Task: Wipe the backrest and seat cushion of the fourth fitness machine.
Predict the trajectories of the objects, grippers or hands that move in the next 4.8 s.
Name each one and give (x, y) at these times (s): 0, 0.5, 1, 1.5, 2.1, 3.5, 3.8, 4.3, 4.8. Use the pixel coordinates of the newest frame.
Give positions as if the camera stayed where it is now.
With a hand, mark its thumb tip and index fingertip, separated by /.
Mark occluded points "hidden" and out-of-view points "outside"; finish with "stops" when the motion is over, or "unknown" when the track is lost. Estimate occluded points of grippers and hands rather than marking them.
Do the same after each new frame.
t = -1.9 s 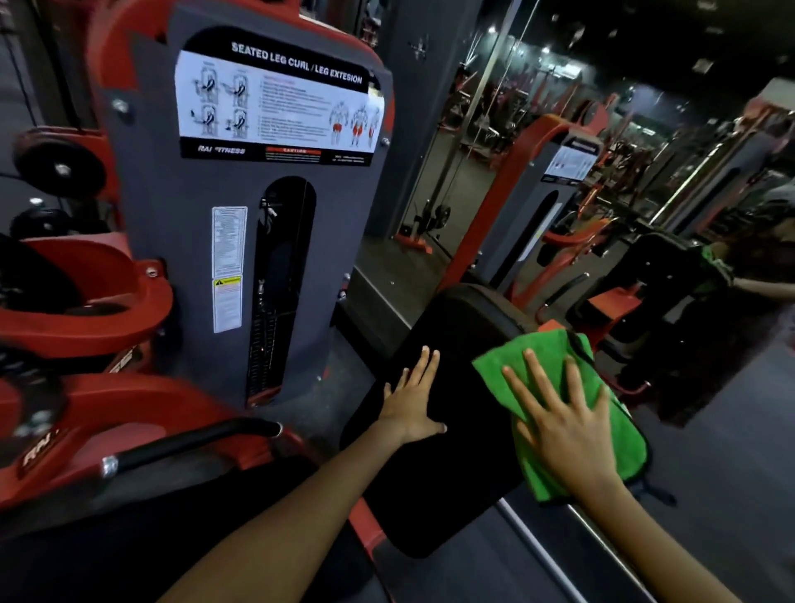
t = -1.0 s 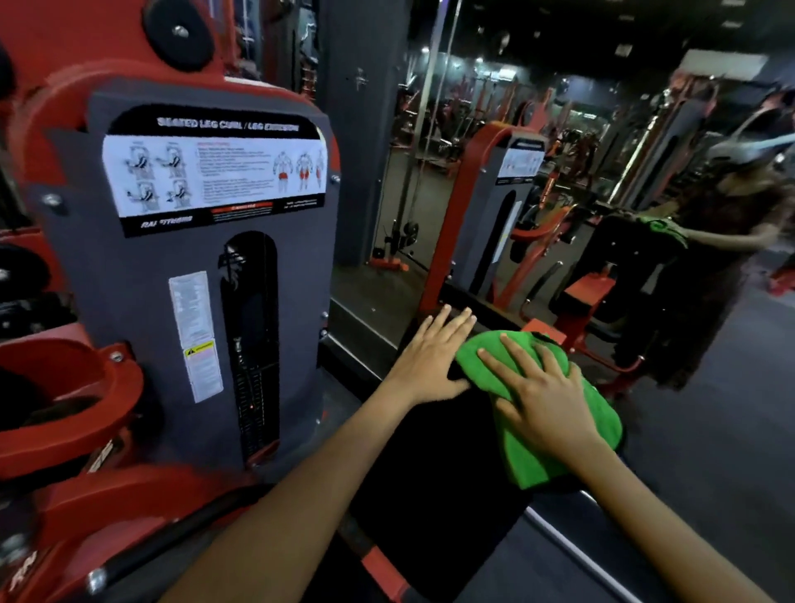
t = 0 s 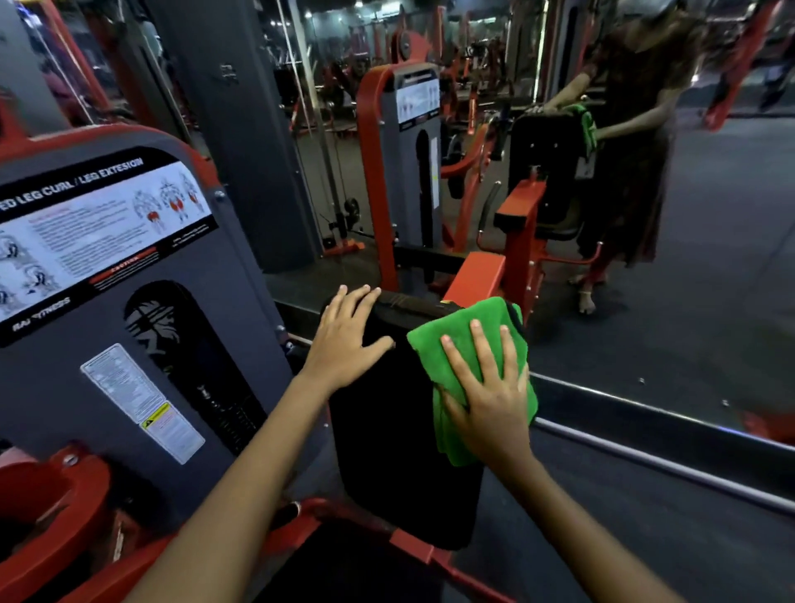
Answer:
green microfiber cloth: (475, 370) (486, 376) (446, 341) (427, 352) (413, 362) (394, 360) (407, 406) (406, 424) (398, 428)
left hand: (391, 336)/(377, 284) (374, 326)/(374, 284) (422, 403)/(354, 355) (434, 439)/(343, 398) (434, 440)/(342, 407) (421, 470)/(357, 441) (421, 470)/(355, 446) (416, 478)/(351, 466) (417, 487)/(354, 472)
right hand: (437, 383)/(444, 333) (456, 388)/(447, 337) (413, 364)/(384, 319) (393, 381)/(360, 358) (370, 399)/(354, 363) (353, 390)/(335, 359) (378, 446)/(360, 418) (379, 464)/(363, 438) (364, 474)/(360, 442)

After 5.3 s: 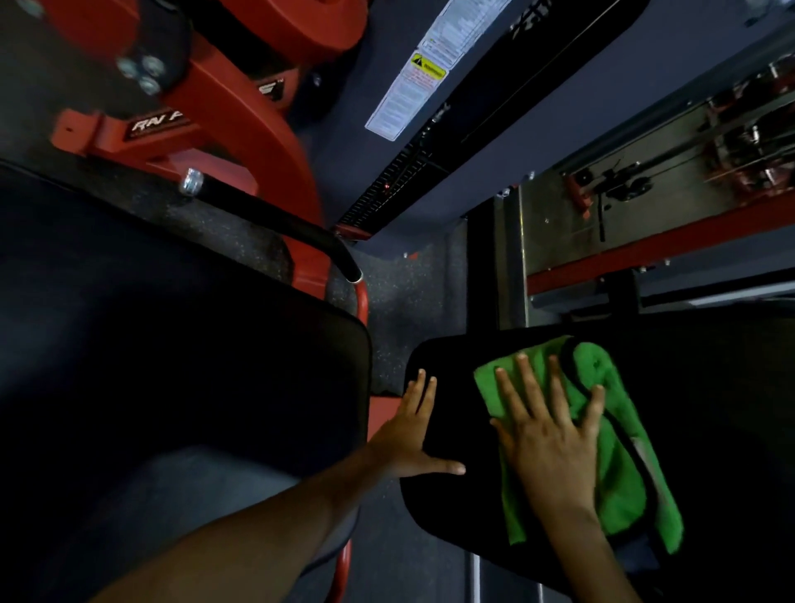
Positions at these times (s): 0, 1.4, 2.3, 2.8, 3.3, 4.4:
green microfiber cloth: (578, 441) (477, 426) (451, 443) (476, 477) (507, 508) (735, 578)
left hand: (463, 471)/(434, 376) (428, 492)/(410, 412) (393, 506)/(395, 428) (396, 496)/(408, 423) (374, 506)/(406, 426) (482, 523)/(505, 431)
right hand: (502, 413)/(511, 367) (444, 452)/(437, 400) (411, 453)/(414, 409) (428, 468)/(429, 421) (462, 493)/(464, 445) (647, 515)/(663, 455)

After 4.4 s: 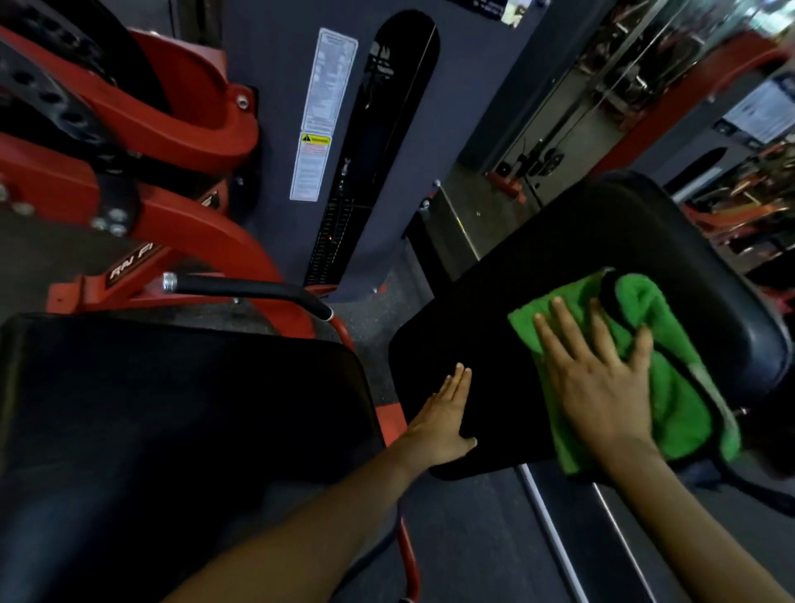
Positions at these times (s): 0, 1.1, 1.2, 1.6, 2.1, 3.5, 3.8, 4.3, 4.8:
green microfiber cloth: (625, 370) (707, 408) (702, 413) (617, 448) (596, 447) (484, 460) (522, 434) (494, 448) (479, 452)
left hand: (477, 440)/(465, 363) (644, 371)/(715, 291) (645, 379)/(713, 292) (647, 388)/(719, 296) (591, 350)/(723, 391) (604, 381)/(718, 429) (605, 380)/(717, 429) (592, 389)/(698, 432) (565, 432)/(622, 459)
right hand: (559, 360)/(553, 316) (685, 372)/(760, 367) (682, 381)/(755, 378) (612, 417)/(669, 422) (628, 425)/(683, 446) (538, 468)/(533, 458) (577, 452)/(578, 446) (555, 464)/(550, 454) (530, 458)/(528, 450)

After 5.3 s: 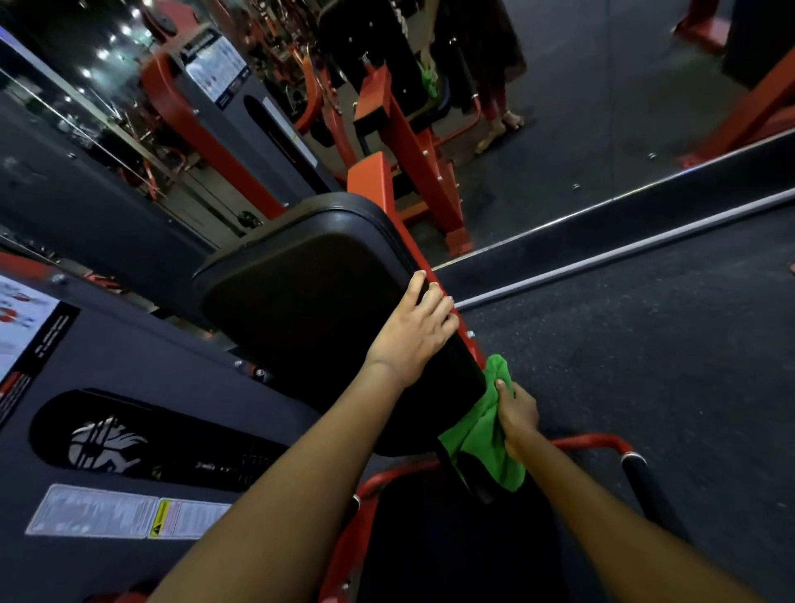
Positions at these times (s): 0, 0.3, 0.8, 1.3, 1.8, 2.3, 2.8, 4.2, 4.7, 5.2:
green microfiber cloth: (484, 425) (462, 391) (452, 308) (366, 242) (343, 240) (283, 254) (256, 260) (242, 327) (263, 343) (338, 406)
left hand: (428, 345)/(448, 302) (434, 340)/(455, 299) (435, 295)/(427, 256) (349, 227)/(361, 237) (344, 284)/(253, 301) (334, 263)/(267, 308) (332, 269)/(270, 327) (350, 364)/(305, 410) (352, 366)/(308, 414) (391, 388)/(378, 438)
right hand: (500, 384)/(491, 385) (478, 339)/(467, 343) (444, 253)/(426, 256) (320, 189)/(312, 174) (296, 264)/(251, 235) (233, 279)/(196, 274) (260, 313)/(181, 294) (281, 373)/(269, 397) (300, 372)/(293, 397) (366, 429)/(355, 440)

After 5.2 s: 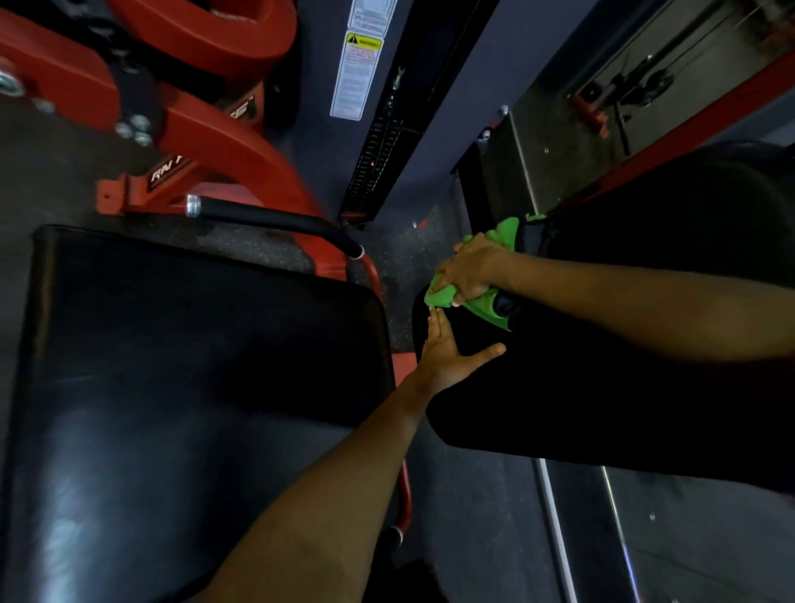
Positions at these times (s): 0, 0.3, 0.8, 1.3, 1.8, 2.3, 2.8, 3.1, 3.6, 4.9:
green microfiber cloth: (479, 276) (466, 277) (393, 284) (106, 452) hidden hidden hidden hidden hidden hidden
left hand: (499, 346)/(435, 310) (411, 278)/(433, 280) (360, 236)/(384, 245) outside unknown
right hand: (454, 310)/(437, 287) (415, 284)/(411, 269) (417, 234)/(388, 249) (73, 392)/(54, 344) unknown

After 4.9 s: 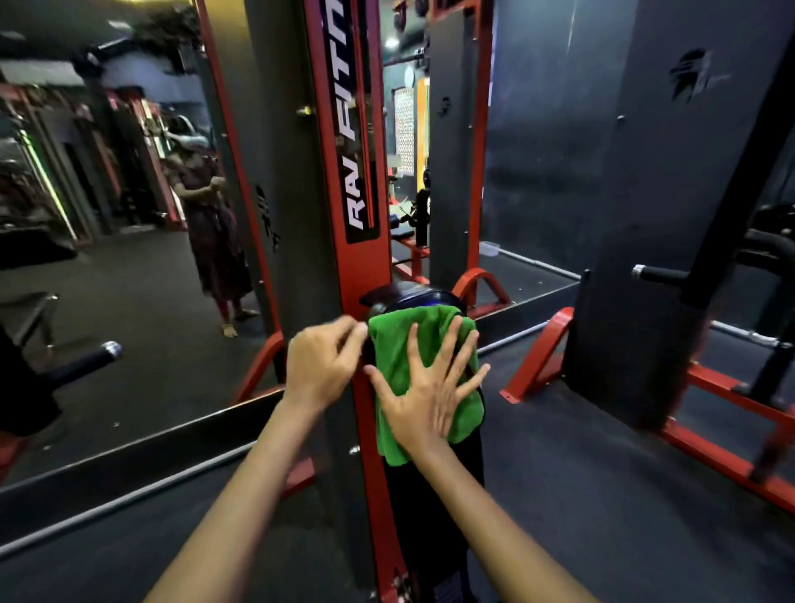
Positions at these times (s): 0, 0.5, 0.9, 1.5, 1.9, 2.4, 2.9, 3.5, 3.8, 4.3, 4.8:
green microfiber cloth: (426, 379) (428, 352) (433, 338) (437, 362) (434, 380) (435, 403) (431, 406) (433, 384) (439, 387) (437, 397) (433, 430)
left hand: (363, 328)/(360, 341) (402, 251)/(431, 269) (399, 254)/(427, 276) (397, 264)/(422, 271) (392, 265)/(423, 280) (394, 269)/(432, 289) (397, 267)/(433, 291) (420, 300)/(428, 289) (419, 325)/(415, 293) (414, 319)/(414, 294) (411, 318)/(415, 295)
right hand: (372, 364)/(416, 324) (394, 321)/(426, 285) (406, 303)/(426, 274) (409, 338)/(425, 301) (403, 363)/(417, 321) (414, 384)/(429, 339) (415, 384)/(430, 341) (396, 366)/(418, 327) (429, 354)/(461, 326) (435, 361)/(465, 349) (457, 383)/(481, 388)

